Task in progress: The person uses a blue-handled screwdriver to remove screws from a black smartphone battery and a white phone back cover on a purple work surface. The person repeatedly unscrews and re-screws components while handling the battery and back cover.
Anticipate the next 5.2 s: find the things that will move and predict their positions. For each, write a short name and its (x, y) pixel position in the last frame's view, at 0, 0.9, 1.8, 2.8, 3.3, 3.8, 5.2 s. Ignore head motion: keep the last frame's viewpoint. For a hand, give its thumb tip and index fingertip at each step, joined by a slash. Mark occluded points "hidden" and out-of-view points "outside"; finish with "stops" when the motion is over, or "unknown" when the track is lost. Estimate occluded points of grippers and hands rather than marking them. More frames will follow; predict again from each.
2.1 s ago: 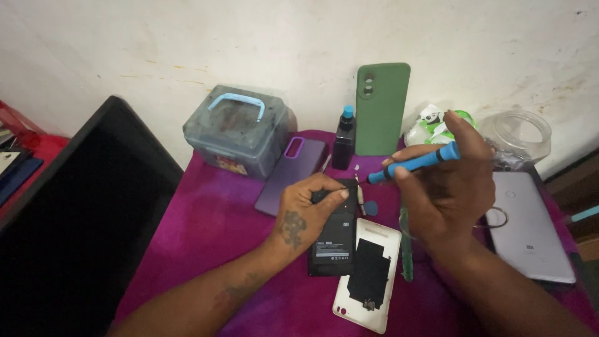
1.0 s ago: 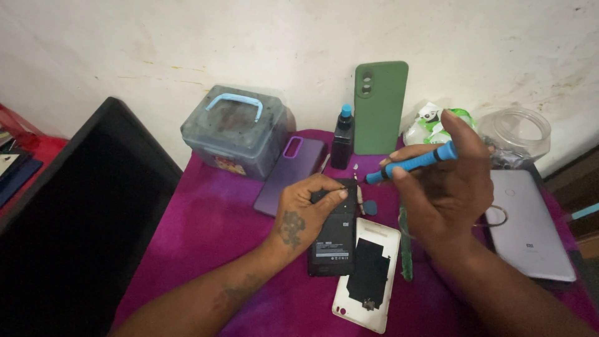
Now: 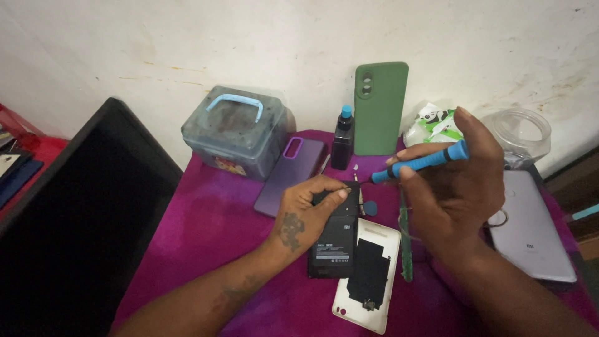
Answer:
blue-handled screwdriver: (409, 166) (399, 169) (415, 161) (432, 148) (423, 171) (415, 175) (404, 175)
black smartphone with exposed battery: (335, 229) (334, 231) (332, 230) (330, 223) (327, 214) (327, 217) (328, 219)
left hand: (344, 193)/(349, 193) (347, 193)/(350, 193) (340, 193)/(336, 161) (337, 187)/(323, 187) (331, 182)/(317, 180) (330, 183)/(318, 180) (333, 185)/(321, 182)
right hand: (405, 163)/(454, 118) (392, 164)/(435, 118) (413, 156)/(471, 106) (433, 143)/(500, 86) (420, 170)/(490, 129) (410, 176)/(476, 140) (401, 176)/(452, 148)

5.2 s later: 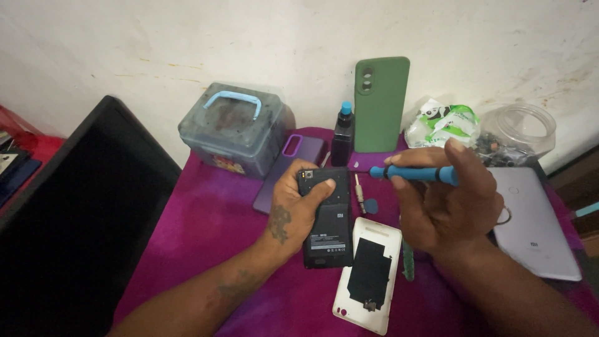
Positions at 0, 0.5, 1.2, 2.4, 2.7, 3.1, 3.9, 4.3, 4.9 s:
blue-handled screwdriver: (403, 173) (397, 177) (388, 180) (385, 175) (386, 175) (390, 166) (395, 169) (393, 169) (406, 156)
right hand: (400, 175)/(452, 145) (395, 181)/(439, 155) (383, 180)/(383, 169) (386, 176)/(403, 148) (384, 172)/(395, 149) (401, 162)/(411, 136) (402, 156)/(394, 124) (399, 156)/(390, 127) (413, 145)/(409, 110)

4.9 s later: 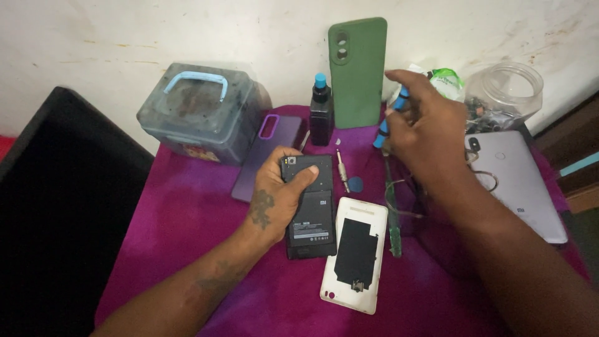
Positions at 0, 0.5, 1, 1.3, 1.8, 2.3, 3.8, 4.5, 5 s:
blue-handled screwdriver: (387, 125) (390, 122) (386, 124) (385, 124) (380, 125) (379, 125) (379, 142) (370, 148) (371, 147)
black smartphone with exposed battery: (310, 206) (312, 211) (315, 215) (320, 218) stops
left hand: (317, 170)/(307, 163) (318, 176)/(319, 145) (320, 178)/(316, 147) (321, 177)/(333, 164) (332, 185)/(335, 174) (339, 177)/(336, 173) (333, 178)/(332, 175) stops
right hand: (393, 113)/(387, 75) (402, 101)/(409, 60) (402, 102)/(408, 67) (405, 103)/(411, 67) (398, 105)/(406, 71) (399, 105)/(410, 69) (397, 126)/(412, 88) (370, 142)/(399, 99) (371, 140)/(400, 98)

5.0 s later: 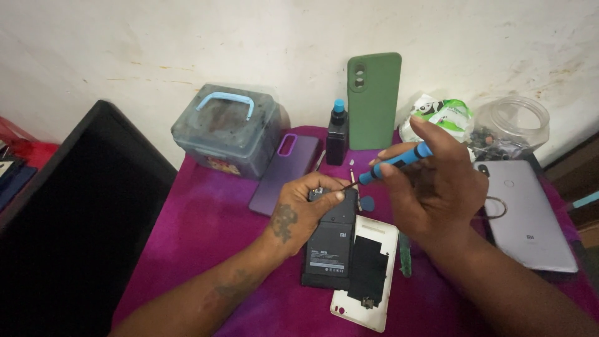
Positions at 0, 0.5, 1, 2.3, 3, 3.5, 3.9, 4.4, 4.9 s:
blue-handled screwdriver: (385, 168) (394, 165) (395, 165) (387, 170) (383, 171) (373, 175) (365, 178) stops
left hand: (344, 194)/(344, 190) (342, 198)/(342, 189) (331, 191)/(320, 153) (331, 192)/(319, 154) stops
right hand: (384, 161)/(413, 125) (394, 156)/(425, 120) (397, 162)/(429, 125) (388, 165)/(409, 135) (385, 167)/(404, 140) (377, 175)/(379, 152) (383, 177)/(372, 159) (372, 181)/(370, 162) (373, 181)/(372, 162)

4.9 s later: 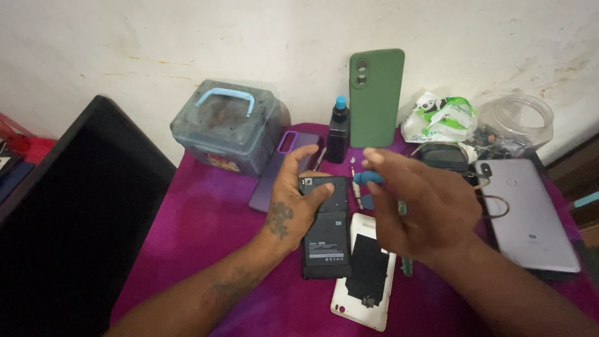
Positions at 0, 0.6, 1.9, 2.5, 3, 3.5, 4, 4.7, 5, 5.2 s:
blue-handled screwdriver: (367, 177) (357, 171) (344, 163) (343, 164) (354, 161) (357, 162) (354, 168) (372, 166) (396, 175) (386, 200)
black smartphone with exposed battery: (326, 227) (314, 211) (310, 205) (312, 205) (313, 208) (313, 211) stops
left hand: (332, 188)/(316, 150) (322, 173)/(303, 134) (316, 168)/(299, 128) (318, 168)/(301, 128) (319, 172)/(303, 132) (321, 175)/(306, 134) (325, 177)/(311, 136) (321, 174)/(305, 132) (322, 179)/(309, 137) (322, 179)/(309, 137)
right hand: (376, 179)/(375, 161) (378, 179)/(368, 166) (363, 167)/(340, 153) (362, 168)/(343, 157) (368, 161)/(355, 143) (365, 164)/(363, 137) (364, 164)/(355, 147) (382, 163)/(386, 145) (391, 158)/(381, 122) (380, 185)/(365, 167)

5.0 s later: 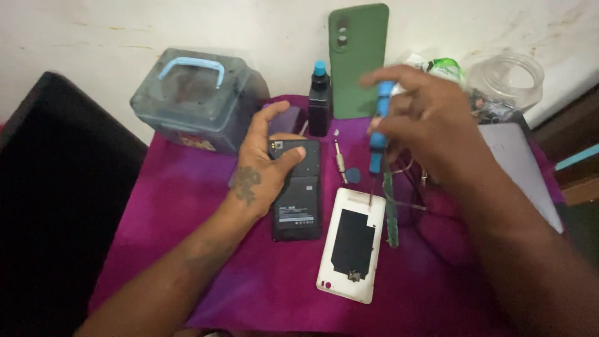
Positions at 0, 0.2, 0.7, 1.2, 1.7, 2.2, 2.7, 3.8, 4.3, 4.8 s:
blue-handled screwdriver: (378, 142) (369, 169) (368, 170) (367, 151) (374, 117) (365, 118) (361, 119) (370, 121) (376, 116) (373, 120)
black smartphone with exposed battery: (296, 190) (297, 189) (295, 188) (296, 189) (294, 196) (293, 202) (293, 204) (295, 207) stops
left hand: (303, 152)/(286, 107) (303, 152)/(287, 107) (301, 151)/(286, 106) (306, 152)/(301, 111) (309, 156)/(315, 146) (312, 154)/(315, 152) (317, 160)/(316, 159) stops
right hand: (373, 125)/(362, 85) (363, 155)/(347, 137) (369, 156)/(347, 132) (372, 135)/(361, 98) (388, 97)/(393, 65) (380, 97)/(391, 61) (374, 100)/(385, 65) (384, 100)/(390, 67) (389, 98)/(406, 61) (391, 102)/(407, 65)

